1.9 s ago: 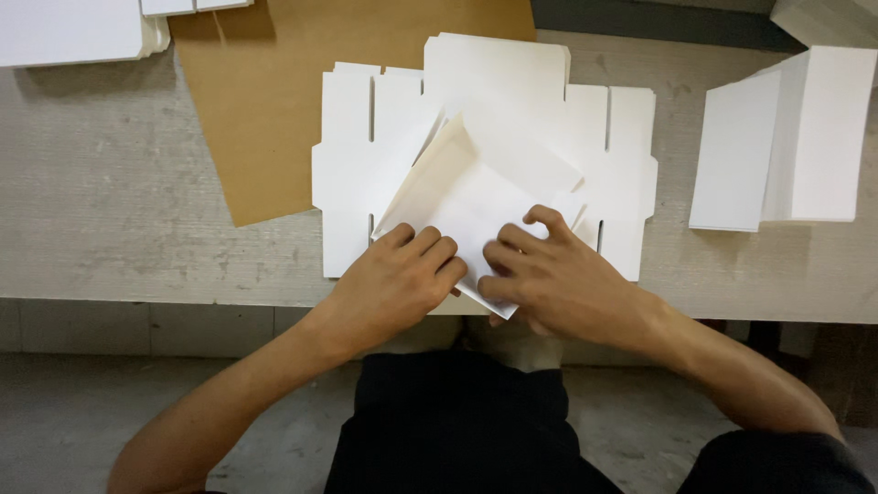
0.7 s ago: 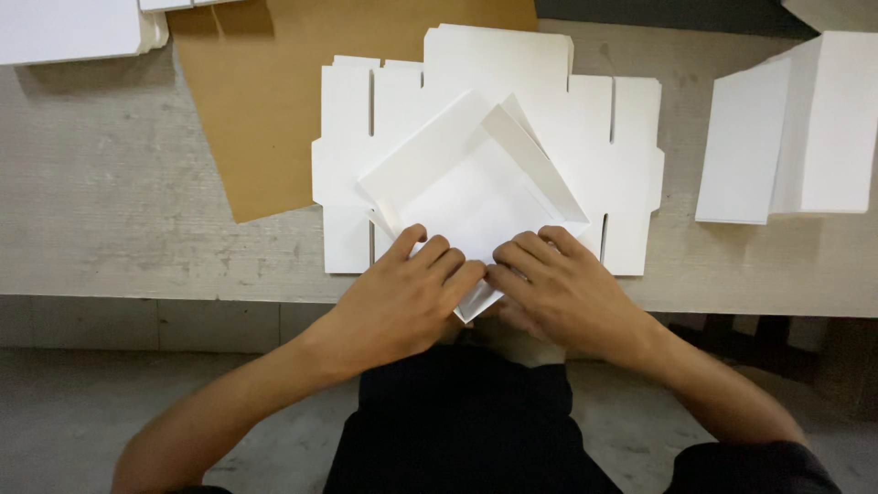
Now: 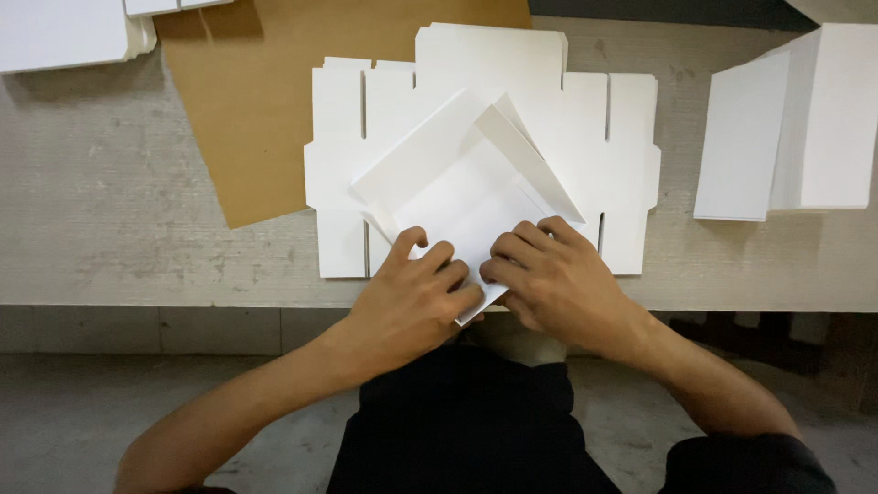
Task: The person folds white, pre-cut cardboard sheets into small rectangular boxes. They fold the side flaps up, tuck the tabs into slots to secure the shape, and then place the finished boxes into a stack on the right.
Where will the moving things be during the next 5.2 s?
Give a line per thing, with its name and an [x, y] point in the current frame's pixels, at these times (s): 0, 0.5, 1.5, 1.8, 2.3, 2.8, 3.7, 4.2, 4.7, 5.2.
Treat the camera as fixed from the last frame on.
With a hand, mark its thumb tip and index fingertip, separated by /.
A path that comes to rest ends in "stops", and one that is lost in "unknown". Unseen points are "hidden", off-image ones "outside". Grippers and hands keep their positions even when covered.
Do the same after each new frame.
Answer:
white folded cardboard box: [468, 206] [467, 204] [540, 208] [533, 226] [488, 264] [483, 266] [479, 254] [489, 241] [495, 238] [485, 241]
left hand: [473, 312]/[465, 296] [463, 307]/[454, 298] [447, 266]/[456, 265] [464, 299]/[468, 279] [424, 285]/[417, 284] [437, 281]/[452, 263] [390, 314]/[475, 263] [437, 300]/[471, 271] [435, 270]/[452, 252] [455, 294]/[429, 263]
right hand: [495, 291]/[498, 279] [497, 290]/[497, 275] [506, 307]/[506, 289] [512, 277]/[495, 280] [602, 299]/[536, 248] [506, 281]/[523, 263] [548, 374]/[509, 271] [544, 264]/[517, 265] [531, 253]/[538, 235] [522, 279]/[542, 233]

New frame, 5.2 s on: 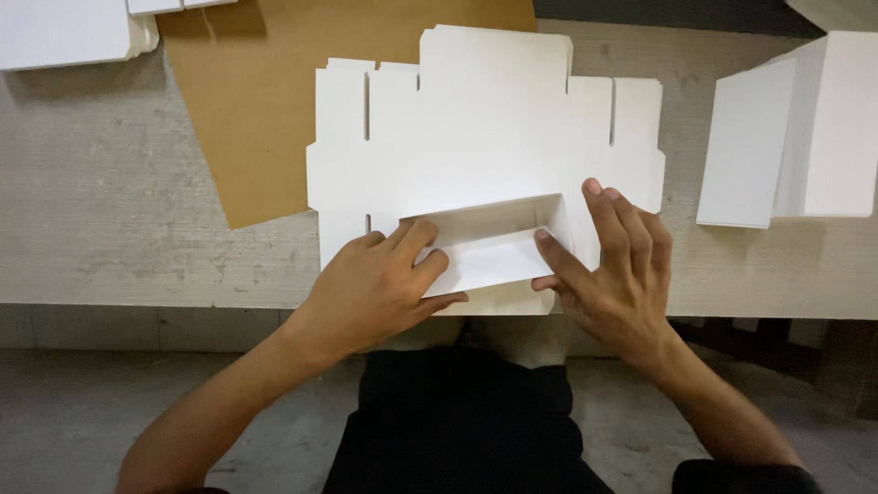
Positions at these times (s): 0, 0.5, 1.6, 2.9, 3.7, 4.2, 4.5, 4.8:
white folded cardboard box: [487, 244] [485, 234] [472, 228] [475, 231] [491, 249] [499, 225] stops
left hand: [456, 298]/[430, 266] [473, 279]/[472, 266] [443, 252]/[451, 264] [445, 272]/[453, 269] [411, 286]/[424, 288] [454, 295]/[466, 270] [477, 309]/[468, 272] [480, 301]/[461, 275]
right hand: [523, 283]/[544, 237] [499, 281]/[542, 273] [475, 305]/[505, 281] [497, 303]/[510, 294] [593, 295]/[561, 266] [501, 282]/[497, 267] stops

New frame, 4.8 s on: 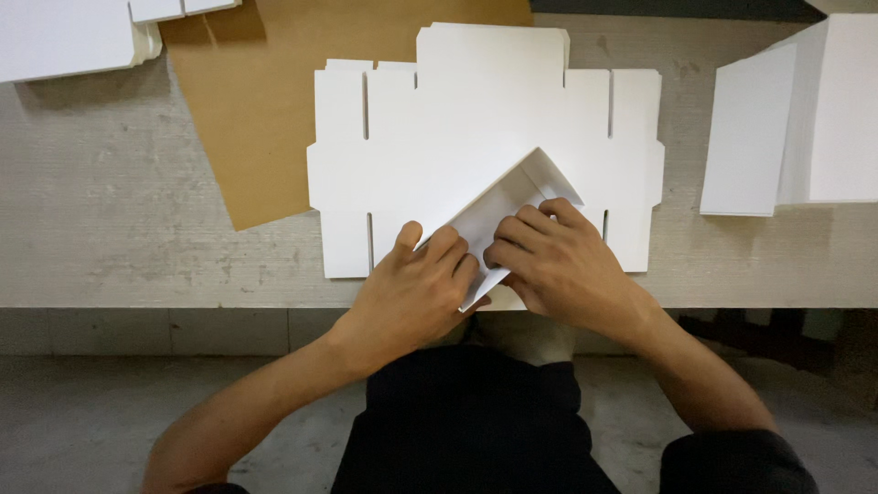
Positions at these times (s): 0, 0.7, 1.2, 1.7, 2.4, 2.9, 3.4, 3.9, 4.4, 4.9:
white folded cardboard box: [497, 222] [493, 224] [517, 234] [512, 229] [520, 235] [523, 244] [536, 260] [530, 245] [532, 266] [531, 269]
white rectangular insert card: [748, 134] [748, 134] [748, 134] [714, 128] [701, 174] [670, 190] [671, 207] [554, 304] [530, 270] [533, 274]
white rectangular insert card: hidden hidden hidden hidden [699, 177] [675, 199] [671, 195] [668, 188] stops
left hand: [483, 298]/[463, 272] [479, 285]/[464, 272] [425, 256]/[463, 261] [441, 223]/[478, 199] [471, 173]/[484, 158] [484, 180]/[497, 165] [513, 187]/[532, 176] [498, 189]/[531, 184] [497, 187]/[529, 182] [516, 209]/[519, 189]
right hand: [505, 276]/[500, 260] [489, 275]/[488, 251] [708, 251]/[662, 200] [733, 209]/[720, 176] [744, 222]/[729, 218] [682, 250]/[664, 245] [687, 263]/[668, 251] [566, 357]/[559, 343] [552, 315]/[523, 290] [497, 360]/[522, 285]

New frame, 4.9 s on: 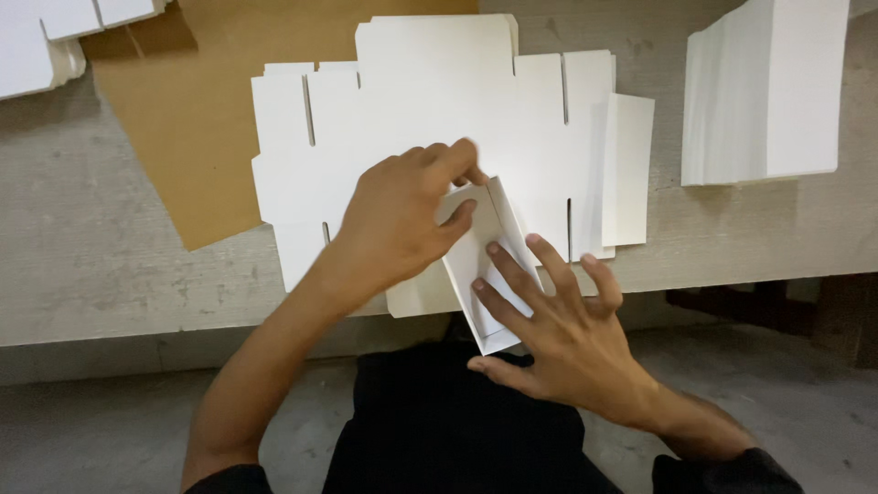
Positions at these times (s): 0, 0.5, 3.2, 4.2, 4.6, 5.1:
white rectangular insert card: [628, 170] [628, 170] [628, 170] [640, 149] [652, 155] [645, 175]
white pre-cut cardboard sheet: [439, 130] [439, 130] [439, 130] [415, 185] [442, 172] [436, 184]
left hand: [470, 206]/[471, 186] [443, 196]/[456, 178] [463, 141]/[461, 130] [416, 322]/[420, 283] [419, 310]/[424, 293] [396, 329]/[421, 288]
right hand: [462, 362]/[483, 283] [472, 343]/[493, 328] unknown

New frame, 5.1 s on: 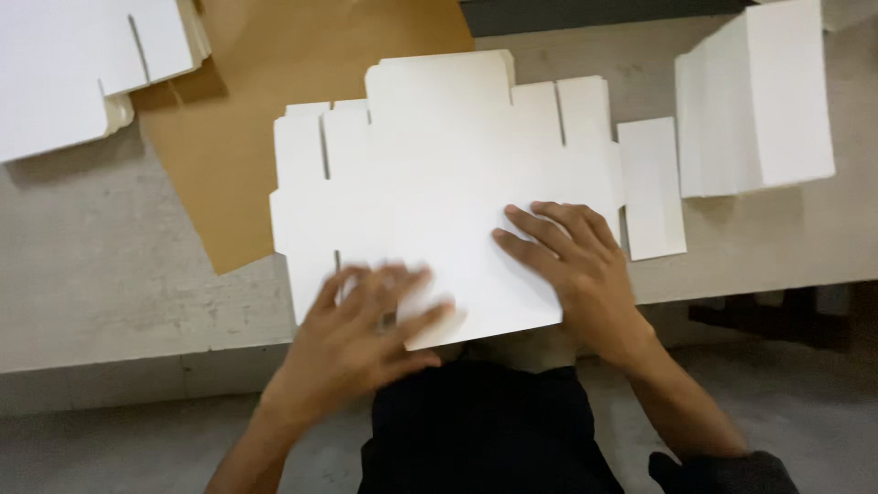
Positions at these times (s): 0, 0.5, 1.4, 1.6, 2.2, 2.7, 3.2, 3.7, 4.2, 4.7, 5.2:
left hand: [415, 341]/[437, 300] [386, 289]/[415, 231] [408, 236]/[405, 211] [416, 239]/[410, 225] [419, 242]/[361, 174] [408, 285]/[416, 282] [417, 318]/[407, 312] [423, 284]/[388, 254] [421, 289]/[399, 244] [423, 284]/[425, 248] [436, 264]/[432, 260]
right hand: [545, 246]/[503, 232] [534, 261]/[512, 234] [428, 254]/[448, 195] [439, 253]/[438, 195] [503, 244]/[538, 163] [533, 269]/[516, 273] [544, 290]/[516, 293] [491, 271]/[523, 219] [448, 305]/[461, 232] [494, 295]/[488, 233] [486, 292]/[481, 252]

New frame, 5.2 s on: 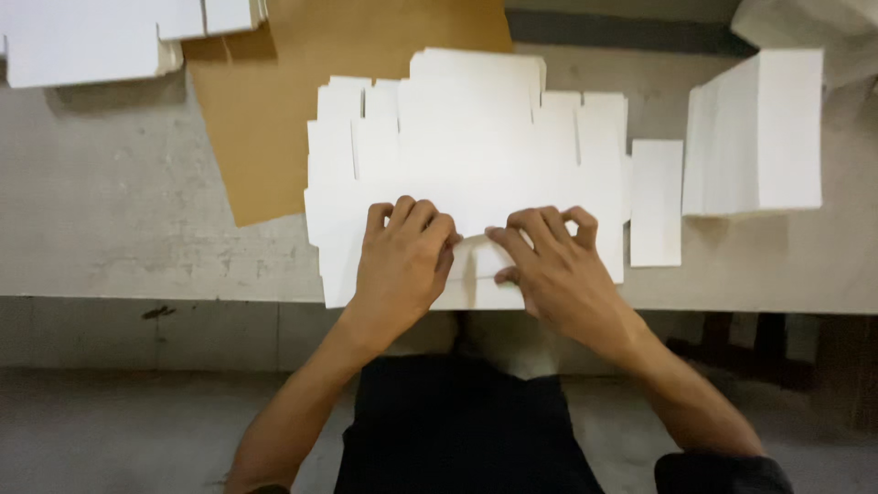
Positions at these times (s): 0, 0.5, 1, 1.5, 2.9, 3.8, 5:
white pre-cut cardboard sheet: [466, 199] [468, 211] [468, 206] [438, 219] [461, 166] [466, 173] [470, 172]
left hand: [451, 250]/[448, 245] [451, 279]/[457, 256] [470, 276]/[458, 239] [369, 241]/[369, 263] [447, 235]/[428, 171] [448, 282]/[445, 270] [454, 251]/[455, 241]
right hand: [495, 282]/[495, 245] [471, 297]/[473, 247] [534, 284]/[540, 246] [609, 242]/[615, 221] [437, 271]/[457, 149] [493, 278]/[492, 265] [499, 279]/[483, 239]

